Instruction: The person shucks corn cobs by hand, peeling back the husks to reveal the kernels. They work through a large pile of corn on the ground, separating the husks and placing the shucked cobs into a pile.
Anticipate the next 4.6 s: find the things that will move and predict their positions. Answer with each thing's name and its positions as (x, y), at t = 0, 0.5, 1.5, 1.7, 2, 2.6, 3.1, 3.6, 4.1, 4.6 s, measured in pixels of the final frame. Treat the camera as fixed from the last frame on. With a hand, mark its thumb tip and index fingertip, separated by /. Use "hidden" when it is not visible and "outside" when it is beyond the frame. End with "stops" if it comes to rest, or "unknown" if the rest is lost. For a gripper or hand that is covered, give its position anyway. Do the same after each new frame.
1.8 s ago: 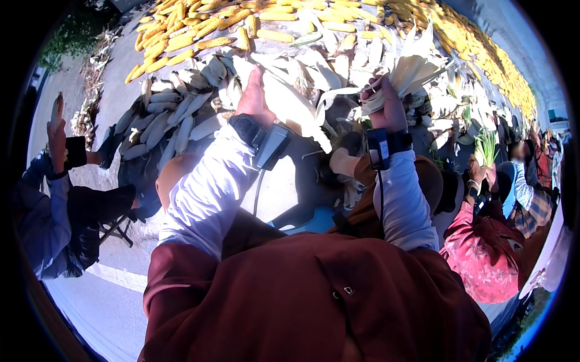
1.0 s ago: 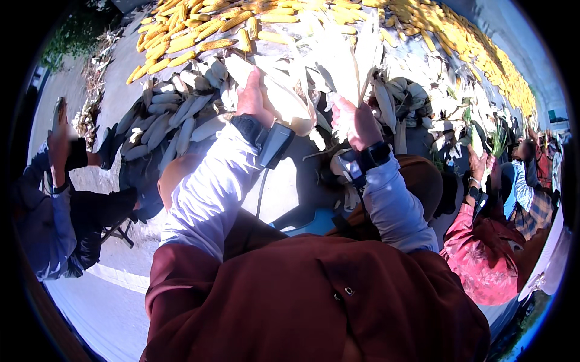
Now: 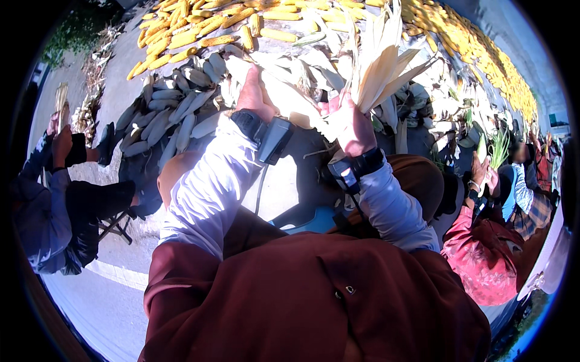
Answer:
ear of corn in pale husk: (283, 96) (288, 99) (285, 98) (274, 105) (284, 99) (284, 98) (289, 99) (296, 96) (290, 90) (291, 84)
bunch of pale corn husks: (376, 68) (366, 73) (299, 76) (276, 89) (299, 81) (370, 69) (371, 73) (358, 71) (337, 76) (334, 81)
left hand: (256, 63)/(268, 66) (262, 62)/(281, 65) (275, 72)/(277, 74) (265, 75)/(285, 73) (262, 69)/(289, 72) (273, 74)/(283, 76) (274, 77)/(285, 79) (282, 61)/(298, 63) (279, 60)/(296, 62) (275, 57)/(299, 56)
right hand: (347, 93)/(339, 99) (346, 95)/(349, 107) (304, 120)/(307, 111) (309, 129)/(314, 115) (312, 117)/(314, 108) (344, 95)/(340, 108) (349, 93)/(351, 112) (350, 91)/(333, 92) (332, 110)/(328, 128) (326, 127)/(311, 146)

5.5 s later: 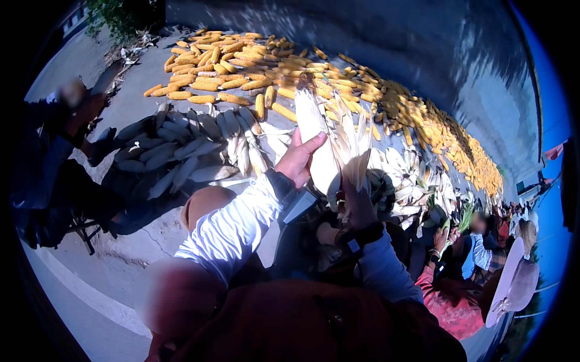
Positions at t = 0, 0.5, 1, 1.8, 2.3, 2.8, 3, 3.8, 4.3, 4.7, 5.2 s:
ear of corn in pale husk: (316, 143) (293, 145) (285, 132) (287, 147) (290, 152) (292, 151) (293, 151) (295, 158) (297, 153) stops
bunch of pale corn husks: (353, 145) (329, 111) (311, 98) (295, 110) (293, 112) (299, 112) (301, 112) (306, 112) (302, 111) (323, 107) (318, 108)
left hand: (323, 132)/(315, 122) (281, 121)/(303, 128) (279, 111)/(296, 120) (293, 129)/(286, 125) (303, 141)/(291, 131) (307, 141)/(291, 132) (309, 143)/(291, 134) (300, 140)/(292, 138) (311, 145)/(298, 135) (308, 145)/(303, 138) (309, 149)/(302, 140)
right hand: (345, 180)/(339, 184) (317, 132)/(313, 137) (305, 129)/(298, 128) (300, 144)/(300, 144) (303, 152)/(303, 154) (308, 145)/(306, 149) (307, 146)/(307, 150) (308, 145)/(307, 146) (308, 148)/(308, 151) (317, 133)/(315, 140) (314, 136)/(314, 141)

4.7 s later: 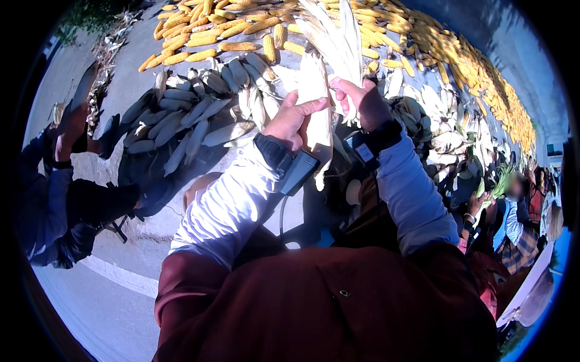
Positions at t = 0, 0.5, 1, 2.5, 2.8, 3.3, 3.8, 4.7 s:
ear of corn in pale husk: (314, 109) (317, 112) (318, 111) (314, 100) (314, 106) (323, 95) (315, 105) (314, 104)
bunch of pale corn husks: (339, 47) (334, 49) (336, 50) (373, 43) (336, 52) (349, 43) (344, 48) (343, 52)
left hand: (325, 100)/(318, 89) (328, 105)/(317, 91) (329, 103)/(320, 90) (310, 87)/(325, 87) (310, 81)/(336, 85) (292, 68)/(330, 77) (320, 93)/(323, 86) (324, 98)/(325, 87)
right hand: (336, 82)/(334, 91) (333, 87)/(334, 91) (335, 87)/(335, 90) (362, 76)/(351, 75) (338, 91)/(330, 89) (347, 85)/(334, 77) (339, 86)/(326, 85) (339, 90)/(323, 90)

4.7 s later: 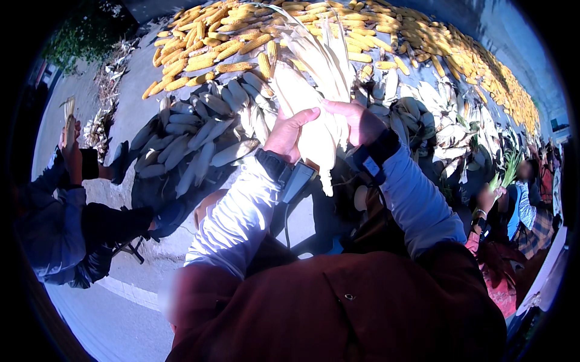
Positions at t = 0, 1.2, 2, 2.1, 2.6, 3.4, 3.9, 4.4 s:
ear of corn in pale husk: (306, 118) (303, 113) (287, 110) (288, 110) (284, 108) (307, 115) (315, 121) (317, 122)
bunch of pale corn husks: (326, 63) (337, 62) (339, 61) (343, 61) (346, 67) (334, 60) (322, 68) (323, 67)
left hand: (315, 111)/(316, 100) (312, 109)/(309, 98) (280, 93)/(286, 89) (280, 92)/(286, 89) (278, 90)/(288, 87) (313, 109)/(321, 103) (321, 117)/(313, 98) (325, 119)/(316, 98)
right hand: (327, 101)/(313, 103) (335, 95)/(327, 99) (335, 95)/(323, 98) (336, 95)/(326, 100) (341, 94)/(341, 104) (332, 99)/(324, 104) (325, 108)/(323, 110) (328, 109)/(330, 113)

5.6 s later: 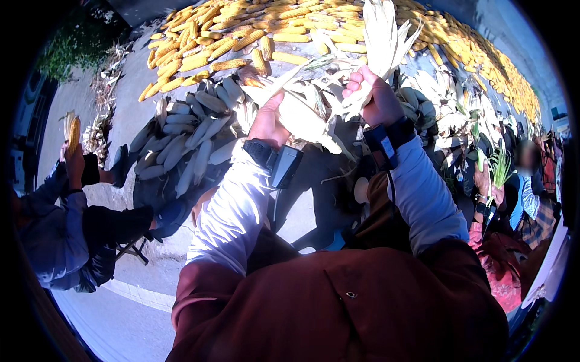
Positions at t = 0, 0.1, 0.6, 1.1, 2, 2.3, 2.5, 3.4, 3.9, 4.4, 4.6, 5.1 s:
ear of corn in pale husk: (290, 110) (287, 109) (286, 109) (286, 109) (286, 109) (293, 109) (301, 111) (307, 117) (310, 115) (314, 120) stops
bunch of pale corn husks: (382, 45) (383, 43) (316, 55) (347, 53) (442, 60) (382, 43) (370, 45) (309, 60) (317, 55) (326, 43) (313, 45) (303, 52)
left hand: (281, 92)/(289, 87) (277, 91)/(285, 86) (278, 91)/(287, 86) (270, 88)/(277, 83) (282, 96)/(287, 92) (297, 97)/(301, 94) (306, 102)/(308, 99) (308, 104)/(319, 103) (308, 103)/(307, 96) (319, 102)/(312, 96) (315, 98)/(312, 90) (321, 104)/(307, 91)
right hand: (361, 65)/(356, 70) (360, 64)/(351, 69) (321, 94)/(311, 96) (336, 80)/(332, 93) (420, 63)/(421, 68) (365, 65)/(368, 72) (353, 66)/(351, 77) (315, 102)/(314, 104) (317, 94)/(316, 99) (320, 84)/(318, 84) (317, 86)/(314, 85) (322, 91)/(321, 88)

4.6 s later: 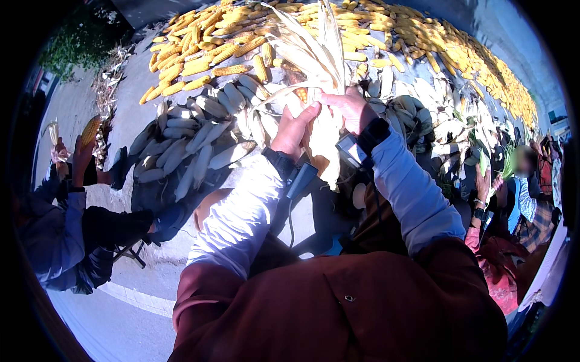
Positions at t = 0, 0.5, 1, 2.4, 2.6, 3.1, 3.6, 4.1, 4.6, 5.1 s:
ear of corn in pale husk: (315, 122) (318, 123) (318, 120) (311, 113) (302, 116) (291, 115) (289, 119) (289, 118) (282, 109) (278, 111)
bunch of pale corn husks: (317, 52) (307, 59) (325, 57) (327, 53) (343, 52) (398, 49) (292, 79) (288, 85) (332, 57) (353, 55)
left hand: (318, 104)/(315, 96) (324, 110)/(310, 98) (326, 113)/(301, 97) (317, 104)/(302, 94) (303, 98)/(296, 92) (269, 89)/(277, 92) (265, 101)/(268, 96) (272, 100)/(270, 93) (257, 86)/(260, 86) (245, 88)/(255, 89)
right hand: (320, 93)/(317, 92) (324, 97)/(323, 95) (326, 94)/(326, 98) (325, 92)/(326, 93) (332, 84)/(334, 88) (371, 66)/(361, 68) (313, 113)/(312, 113) (307, 124)/(306, 110) (330, 94)/(324, 95) (340, 83)/(336, 90)

